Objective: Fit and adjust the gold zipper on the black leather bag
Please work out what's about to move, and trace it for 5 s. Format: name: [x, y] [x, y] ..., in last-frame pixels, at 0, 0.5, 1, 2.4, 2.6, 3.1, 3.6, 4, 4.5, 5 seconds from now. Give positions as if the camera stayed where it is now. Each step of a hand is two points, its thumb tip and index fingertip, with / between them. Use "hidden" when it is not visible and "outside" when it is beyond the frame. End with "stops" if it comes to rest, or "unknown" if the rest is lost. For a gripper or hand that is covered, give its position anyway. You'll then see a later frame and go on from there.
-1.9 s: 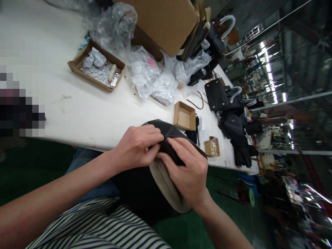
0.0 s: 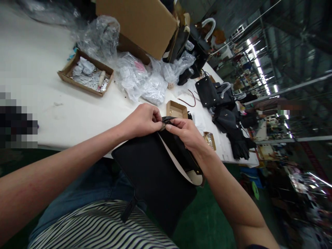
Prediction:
black leather bag with gold zipper: [161, 169] [158, 170] [158, 171] [155, 173] [154, 174] [154, 175] [149, 173] [151, 166] [155, 158] [156, 158]
left hand: [161, 126]/[161, 126] [161, 129]/[160, 127] [160, 129]/[160, 127] [159, 132]/[155, 135] [160, 133]/[157, 135] [153, 137]/[154, 140] [147, 143]/[150, 147] [143, 153]/[151, 148] [136, 156]/[142, 160] [137, 154]/[140, 160]
right hand: [165, 127]/[162, 125] [163, 123]/[163, 129] [162, 127]/[160, 126] [160, 125]/[159, 130] [160, 127]/[158, 130] [162, 132]/[157, 133] [152, 147]/[154, 133] [152, 154]/[156, 142] [148, 166]/[151, 152] [149, 169]/[154, 153]

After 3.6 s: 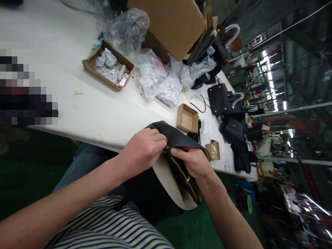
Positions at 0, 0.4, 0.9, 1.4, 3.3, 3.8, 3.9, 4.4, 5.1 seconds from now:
black leather bag with gold zipper: [163, 176] [166, 169] [169, 161] [168, 161] [164, 162] [160, 160] [160, 160] [163, 163] [159, 165]
left hand: [164, 145]/[165, 149] [160, 155]/[170, 151] [151, 156]/[158, 162] [152, 155]/[156, 161] [153, 156]/[162, 156] [148, 155]/[161, 149] [147, 155]/[159, 152] [149, 152]/[160, 146] [151, 146]/[157, 145]
right hand: [169, 150]/[170, 135] [167, 157]/[171, 145] [160, 168]/[162, 154] [159, 171]/[163, 155] unknown

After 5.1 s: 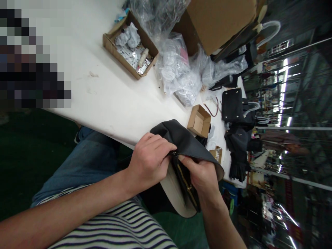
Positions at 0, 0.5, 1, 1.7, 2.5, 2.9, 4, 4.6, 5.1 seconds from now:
black leather bag with gold zipper: [174, 172] [172, 175] [170, 174] [170, 175] [172, 182] [172, 179] [174, 182] stops
left hand: [169, 151]/[177, 151] [171, 151]/[177, 153] [176, 160]/[183, 160] [173, 153]/[181, 156] [184, 144]/[186, 147] [191, 141]/[187, 145] [189, 141]/[188, 141] stops
right hand: [178, 154]/[179, 149] [176, 165]/[182, 153] [186, 161]/[190, 157] [185, 160]/[188, 158] [190, 151]/[194, 144] [194, 147]/[196, 141] stops

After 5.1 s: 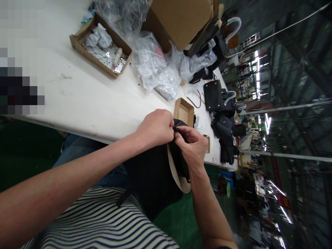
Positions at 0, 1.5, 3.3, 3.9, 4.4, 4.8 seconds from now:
black leather bag with gold zipper: [160, 169] [160, 169] [183, 160] [182, 161] [180, 158] [181, 158]
left hand: [167, 130]/[171, 131] [171, 130]/[173, 130] [163, 127]/[177, 113] [164, 129]/[160, 135] [165, 126]/[167, 128] [162, 126]/[167, 130]
right hand: [175, 133]/[177, 128] [176, 131]/[177, 126] [172, 129]/[173, 123] [173, 130]/[183, 127] [179, 131]/[174, 123] [182, 130]/[173, 131]

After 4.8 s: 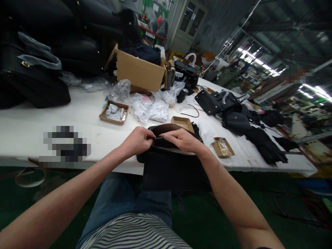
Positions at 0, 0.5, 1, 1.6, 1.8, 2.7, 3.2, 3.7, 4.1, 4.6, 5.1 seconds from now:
left hand: [152, 141]/[158, 143] [150, 141]/[157, 142] [151, 142]/[152, 146] [152, 147]/[148, 148] [153, 147]/[149, 148] [153, 144]/[154, 146] stops
right hand: [163, 138]/[161, 142] [156, 139]/[156, 142] [156, 137]/[157, 140] [156, 139]/[157, 141] [156, 140]/[157, 141] [159, 142]/[156, 140] [159, 139]/[159, 142] [161, 140]/[159, 138] [161, 140]/[160, 142] [161, 143]/[161, 143] [162, 144]/[160, 143]

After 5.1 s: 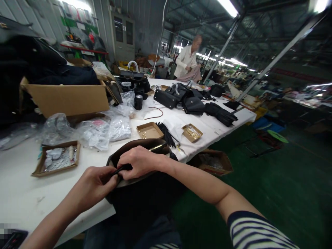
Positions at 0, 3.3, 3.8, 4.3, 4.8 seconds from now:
small gold metal fitting: hidden hidden hidden [185, 127] [113, 166]
right hand: [121, 173]/[120, 171] [188, 137]/[188, 135] [190, 135]/[190, 134] [186, 128]/[188, 127] [120, 164]/[117, 167]

